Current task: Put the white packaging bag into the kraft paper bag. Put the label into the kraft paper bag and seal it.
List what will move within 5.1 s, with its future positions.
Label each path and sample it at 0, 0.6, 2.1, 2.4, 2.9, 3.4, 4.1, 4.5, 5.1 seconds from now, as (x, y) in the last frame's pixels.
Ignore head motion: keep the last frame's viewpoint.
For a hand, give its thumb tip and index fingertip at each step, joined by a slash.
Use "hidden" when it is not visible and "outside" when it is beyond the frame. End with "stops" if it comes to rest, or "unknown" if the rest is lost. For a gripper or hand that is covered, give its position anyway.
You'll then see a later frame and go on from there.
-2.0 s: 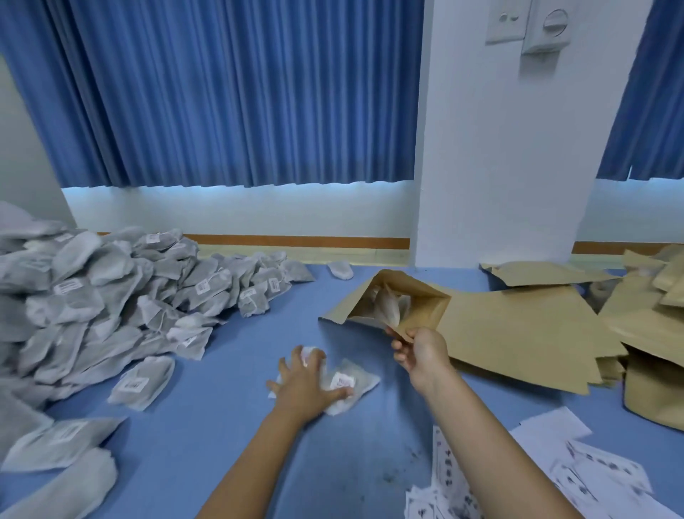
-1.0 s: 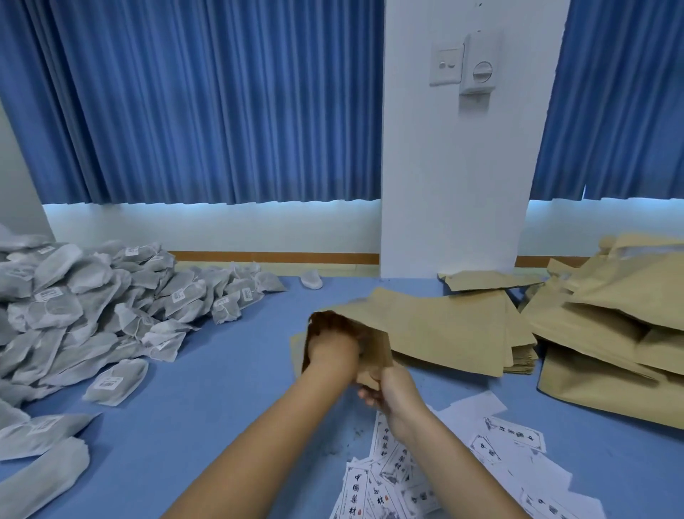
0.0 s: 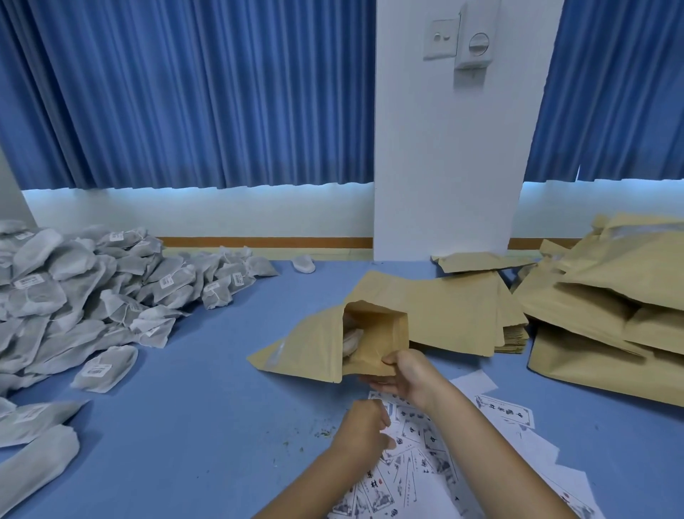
kraft paper bag with clear window: (329, 342) (329, 346) (318, 350) (316, 351) (319, 360) (320, 353) (327, 362) (327, 351) (327, 357)
left hand: (390, 438)/(384, 420) (387, 419)/(378, 431) (366, 350)/(364, 357) (368, 381)/(375, 355) (401, 397)/(400, 379) (374, 388)/(366, 351) (381, 385)/(393, 382) (333, 366)/(333, 372) (332, 380)/(331, 382)
right hand: (386, 363)/(375, 357) (387, 352)/(381, 361) (379, 360)/(376, 371) (381, 353)/(364, 354) (387, 366)/(393, 368) (372, 362)/(363, 366) (386, 347)/(382, 359) (367, 371)/(371, 374) (360, 373)/(364, 370)

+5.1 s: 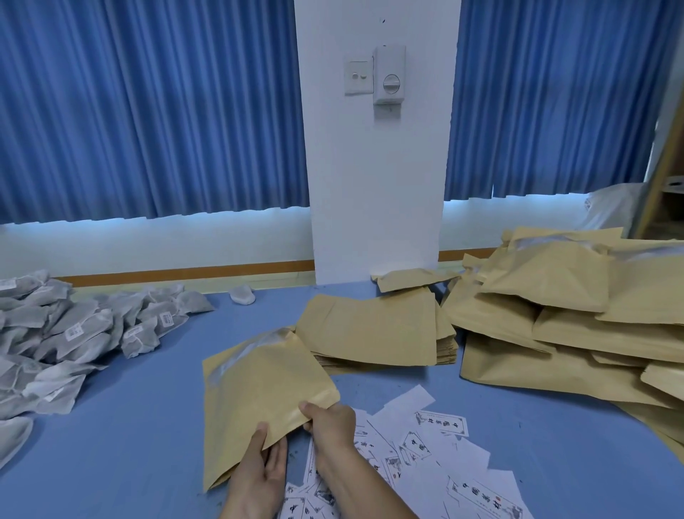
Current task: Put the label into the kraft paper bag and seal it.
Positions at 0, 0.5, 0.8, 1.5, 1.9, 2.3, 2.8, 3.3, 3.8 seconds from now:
kraft paper bag with clear window: (263, 396) (262, 396) (271, 385) (265, 387) (260, 389) (260, 390) (251, 395) (243, 401) (240, 404)
left hand: (269, 420)/(267, 424) (258, 431)/(255, 439) (255, 433)/(255, 448) (254, 437)/(243, 474) (252, 432)/(239, 470) (249, 430)/(237, 468) (241, 436)/(228, 475) (221, 447)/(203, 494) (214, 454)/(207, 486)
right hand: (300, 408)/(303, 404) (284, 415)/(288, 409) (282, 418)/(286, 414) (257, 444)/(264, 431) (270, 428)/(278, 418) (280, 418)/(291, 416) (282, 415)/(289, 408) (281, 412)/(290, 406) (301, 396)/(310, 394)

